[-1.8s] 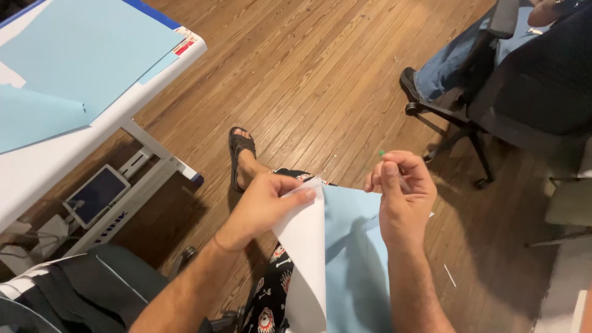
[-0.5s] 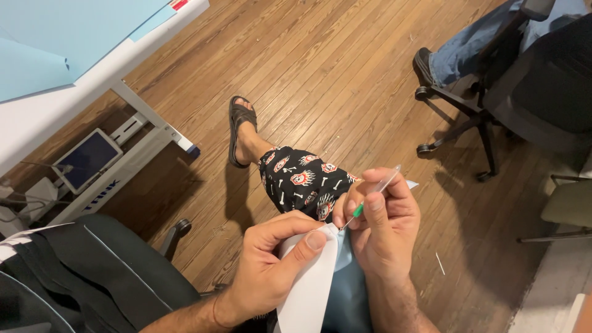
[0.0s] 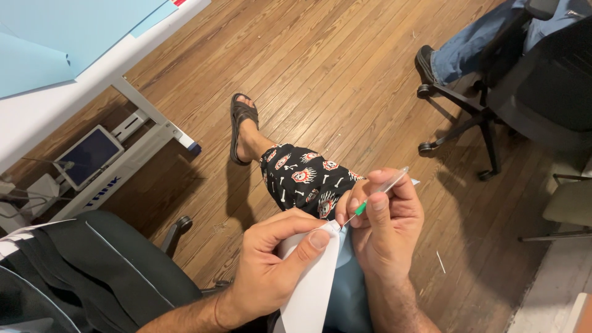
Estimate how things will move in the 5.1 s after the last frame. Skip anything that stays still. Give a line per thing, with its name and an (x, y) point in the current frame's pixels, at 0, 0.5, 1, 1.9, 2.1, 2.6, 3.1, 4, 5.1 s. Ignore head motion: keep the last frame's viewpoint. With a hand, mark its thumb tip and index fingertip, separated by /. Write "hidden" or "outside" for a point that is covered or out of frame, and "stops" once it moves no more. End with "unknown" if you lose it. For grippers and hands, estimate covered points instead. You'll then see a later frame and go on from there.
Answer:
green seam ripper with clear cap: (371, 200) (370, 200) (362, 198) (372, 195) (367, 194) (365, 193) (357, 195) (369, 192) (358, 192)
left hand: (325, 237)/(334, 233) (326, 237)/(332, 235) (328, 237)/(335, 233) (323, 231)/(330, 230) (322, 229)/(332, 225) (325, 231)/(334, 224) (325, 231)/(335, 226) (318, 228)/(333, 216) (322, 229)/(336, 218)
right hand: (378, 197)/(372, 181) (379, 196)/(371, 181) (367, 192)/(358, 178) (383, 193)/(377, 158) (378, 193)/(378, 158) (373, 189)/(376, 159) (363, 192)/(362, 162) (378, 192)/(385, 160) (365, 190)/(362, 158)

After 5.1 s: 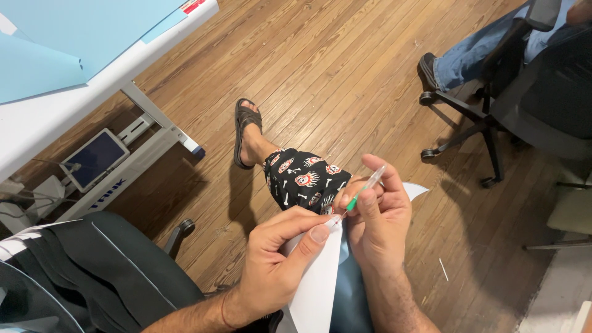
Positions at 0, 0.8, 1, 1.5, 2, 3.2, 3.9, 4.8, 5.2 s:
green seam ripper with clear cap: (360, 194) (368, 196) (367, 194) (363, 192) (350, 189) (360, 181) (358, 183) hidden hidden
left hand: (324, 229)/(338, 219) (320, 226)/(328, 217) (320, 227)/(328, 213) (321, 226)/(331, 217) (322, 226)/(333, 221) (315, 219)/(327, 213) (318, 220)/(329, 211) (314, 221)/(321, 211) (313, 224)/(318, 213)
right hand: (366, 192)/(364, 161) (378, 202)/(383, 165) (377, 196)/(384, 162) (373, 192)/(374, 158) (356, 182)/(346, 143) (366, 179)/(386, 140) (363, 180)/(386, 141) (322, 226)/(332, 205) (373, 188)/(373, 191)

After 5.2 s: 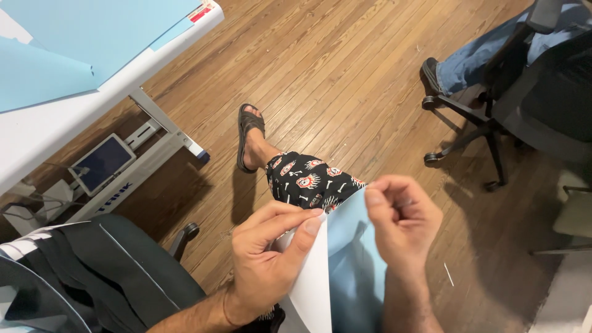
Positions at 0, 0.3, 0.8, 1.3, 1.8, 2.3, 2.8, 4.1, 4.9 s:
white and light blue fabric piece: (333, 265) (329, 266) (337, 260) (321, 263) (324, 284) (323, 294) (323, 294) (321, 257) (364, 281)
green seam ripper with clear cap: hidden hidden (398, 187) (347, 172) (356, 206) (352, 221) (351, 220) (395, 174) (407, 158)
left hand: (314, 221)/(319, 211) (311, 207)/(317, 204) (319, 188)/(319, 193) (315, 210)/(320, 213) (319, 263)/(333, 263) (319, 268)/(330, 276) (318, 268)/(331, 275) (309, 229)/(308, 221) (365, 240)/(361, 199)
right hand: (373, 188)/(373, 191) (322, 218)/(309, 185) (409, 159)/(380, 140) (371, 144)/(340, 167) (379, 180)/(347, 194) (370, 186)/(350, 215) (363, 187)/(344, 215) (423, 173)/(417, 172) (428, 172)/(417, 165)

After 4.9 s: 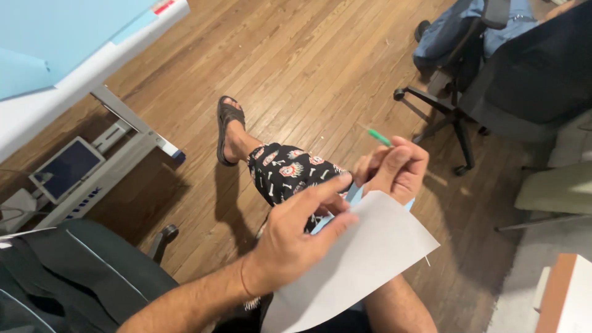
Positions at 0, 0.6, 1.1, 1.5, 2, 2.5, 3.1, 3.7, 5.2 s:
white and light blue fabric piece: (352, 259) (343, 244) (331, 237) (319, 227) stops
green seam ripper with clear cap: (385, 141) (366, 162) (353, 176) (348, 182) (345, 183) (346, 180) (341, 174) (347, 177) (346, 176)
left hand: (351, 219)/(344, 179) (340, 185)/(340, 178) (320, 190)/(323, 186) (308, 192)/(310, 186) (309, 190)/(315, 186) (311, 189)/(314, 185) (311, 187)/(317, 184) (308, 187)/(311, 181) (308, 187)/(310, 179)
right hand: (404, 152)/(394, 147) (563, 259)/(544, 254) (359, 178)/(359, 170) (355, 185)/(353, 181) (352, 185)/(351, 182) (355, 182)/(353, 179) (349, 172)/(341, 171) (357, 180)/(353, 177) (355, 180)/(352, 176)

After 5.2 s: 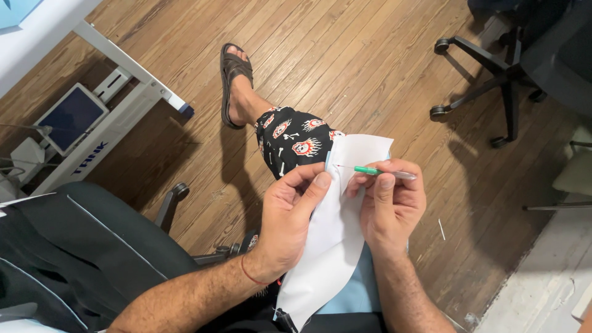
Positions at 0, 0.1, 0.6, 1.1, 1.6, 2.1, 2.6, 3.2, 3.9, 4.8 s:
right hand: (387, 178)/(382, 171) (387, 178)/(382, 171) (386, 178)/(382, 171) (378, 170)/(370, 164) (388, 175)/(382, 168) (383, 172)/(376, 166) (391, 173)/(386, 164) (388, 178)/(384, 170) (382, 178)/(371, 170) (379, 172)/(373, 165)

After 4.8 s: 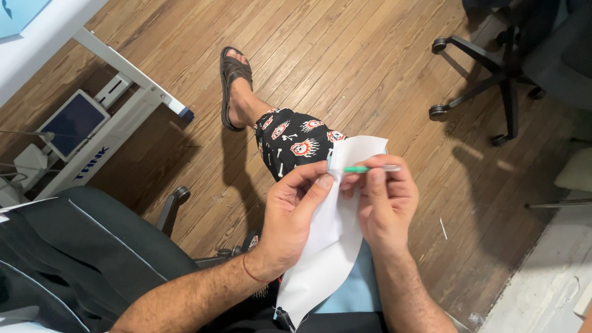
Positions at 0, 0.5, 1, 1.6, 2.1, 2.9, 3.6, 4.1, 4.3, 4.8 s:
white and light blue fabric piece: (335, 235) (334, 235) (334, 235) (334, 235) (334, 236) (349, 249) stops
green seam ripper with clear cap: (364, 169) (375, 169) (375, 170) (375, 172) (371, 167) (430, 165) (412, 126) (420, 137) (416, 127) (399, 189)
left hand: (331, 180)/(332, 166) (328, 177)/(331, 165) (328, 179)/(330, 166) (328, 180)/(330, 166) (329, 179)/(331, 165) (351, 183)/(355, 172) (351, 193)/(355, 191) (356, 194)/(356, 196) (356, 197)/(355, 203) (366, 205)/(362, 207)
right hand: (376, 171)/(369, 164) (391, 172)/(384, 164) (389, 173)/(383, 166) (388, 177)/(383, 169) (385, 170)/(377, 163) (471, 165)/(432, 155) (441, 127)/(415, 116) (448, 136)/(425, 127) (438, 126)/(425, 117) (372, 209)/(381, 202)

